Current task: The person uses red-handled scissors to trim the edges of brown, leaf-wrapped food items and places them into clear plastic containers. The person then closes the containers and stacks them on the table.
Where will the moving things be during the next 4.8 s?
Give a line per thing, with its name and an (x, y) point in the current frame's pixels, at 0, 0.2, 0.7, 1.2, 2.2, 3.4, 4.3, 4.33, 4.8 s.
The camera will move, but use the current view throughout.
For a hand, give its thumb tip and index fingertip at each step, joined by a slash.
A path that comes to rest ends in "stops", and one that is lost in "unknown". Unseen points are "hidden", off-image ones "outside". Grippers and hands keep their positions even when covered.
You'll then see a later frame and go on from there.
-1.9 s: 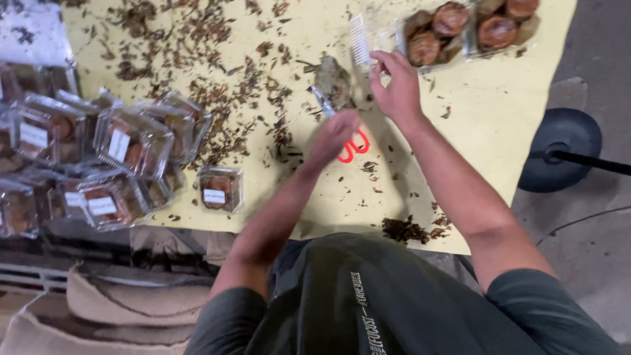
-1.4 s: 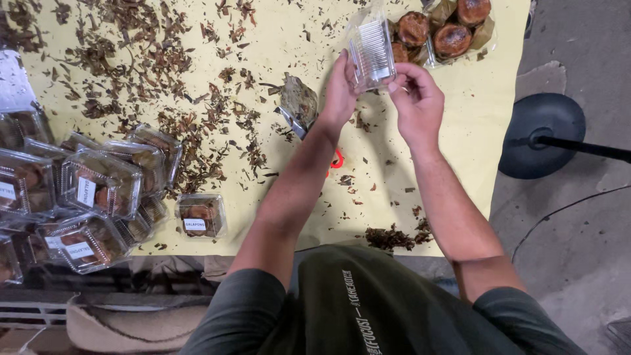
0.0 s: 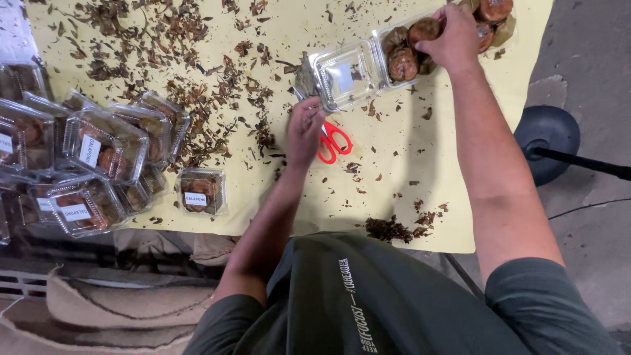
red-handled scissors: (327, 136) (327, 136) (298, 153) (332, 176) (302, 230) (311, 221) (325, 217) (326, 217) (322, 209)
brown leaf-wrapped cake: (425, 33) (427, 38) (285, 179) (277, 180) (274, 186) (276, 188) (284, 207) (285, 208) (281, 203)
left hand: (323, 113)/(319, 100) (334, 127)/(333, 113) (293, 182)/(280, 169) (286, 183)/(268, 174) (285, 186)/(268, 179) (277, 185)/(279, 179) (288, 204)/(294, 195) (288, 205)/(294, 195) (286, 201)/(286, 188)
right hand: (420, 46)/(440, 21) (417, 46)/(437, 31) (317, 165)/(326, 149) (334, 176)/(345, 154) (301, 236)/(313, 203) (305, 236)/(314, 208) (322, 243)/(322, 213) (323, 242)/(323, 212) (318, 245)/(324, 205)

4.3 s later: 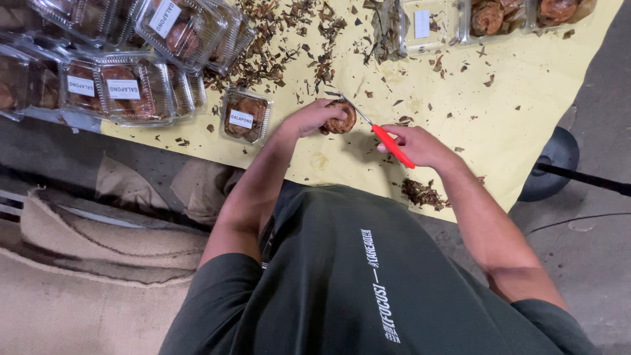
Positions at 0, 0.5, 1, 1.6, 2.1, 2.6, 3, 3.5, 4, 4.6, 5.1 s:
red-handled scissors: (381, 134) (377, 127) (379, 135) (379, 136) (378, 138) (366, 144) (399, 123) stops
clear labelled plastic container: (462, 20) (462, 20) (462, 20) (462, 20) (462, 20) (462, 20) (462, 20) (490, 25) (524, 13) (506, 15) (505, 84)
brown leaf-wrapped cake: (339, 116) (341, 108) (339, 113) (340, 116) (338, 116) (364, 92) (514, 35) (538, 14) outside hidden hidden
left hand: (345, 114)/(347, 110) (347, 106)/(345, 98) (345, 113)/(345, 104) (344, 115)/(344, 109) (342, 115)/(342, 107) (362, 91)/(357, 82) (430, 80)/(425, 64) (434, 44)/(422, 42) (480, 15)/(475, 19) (520, 8)/(470, 3) (474, 80)/(468, 63)
right hand: (378, 152)/(379, 129) (372, 154)/(384, 120) (370, 153)/(375, 138) (373, 154)/(383, 133) (373, 154)/(379, 134) (382, 140)/(381, 129) (513, 43)/(528, 38) (542, 19)/(557, 4) (535, 23)/(549, 4) (586, 11)/(600, 4) (535, 90)/(523, 70)

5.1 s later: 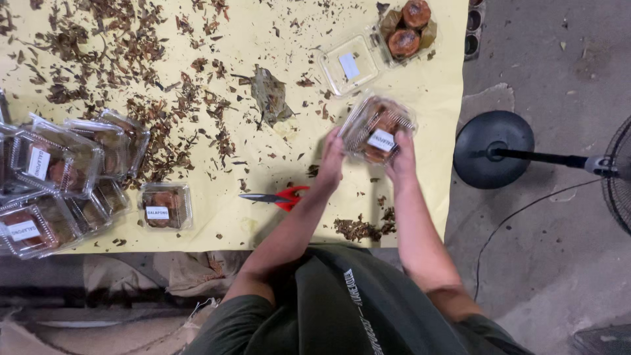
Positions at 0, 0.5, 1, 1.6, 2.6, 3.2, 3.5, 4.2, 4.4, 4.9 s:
clear labelled plastic container: (377, 129) (363, 161) (358, 166) (356, 173) (171, 148) stops
clear labelled plastic container: (380, 47) (380, 47) (380, 47) (380, 47) (368, 66) (353, 118) (349, 139) (360, 144) (344, 154) (165, 226)
left hand: (347, 135)/(342, 115) (336, 149)/(336, 133) (334, 156)/(336, 136) (336, 193)/(337, 141) (272, 193)/(266, 178) (346, 104)/(344, 83) (332, 165)/(333, 117) (349, 167)/(345, 111) (331, 181)/(325, 116) (174, 265)/(93, 233)
right hand: (399, 134)/(393, 108) (389, 138)/(385, 141) (385, 149)/(382, 135) (379, 195)/(382, 137) (347, 123)/(344, 113) (387, 108)/(389, 102) (375, 155)/(378, 119) (377, 163)/(382, 114) (361, 176)/(360, 122) (244, 204)/(211, 154)

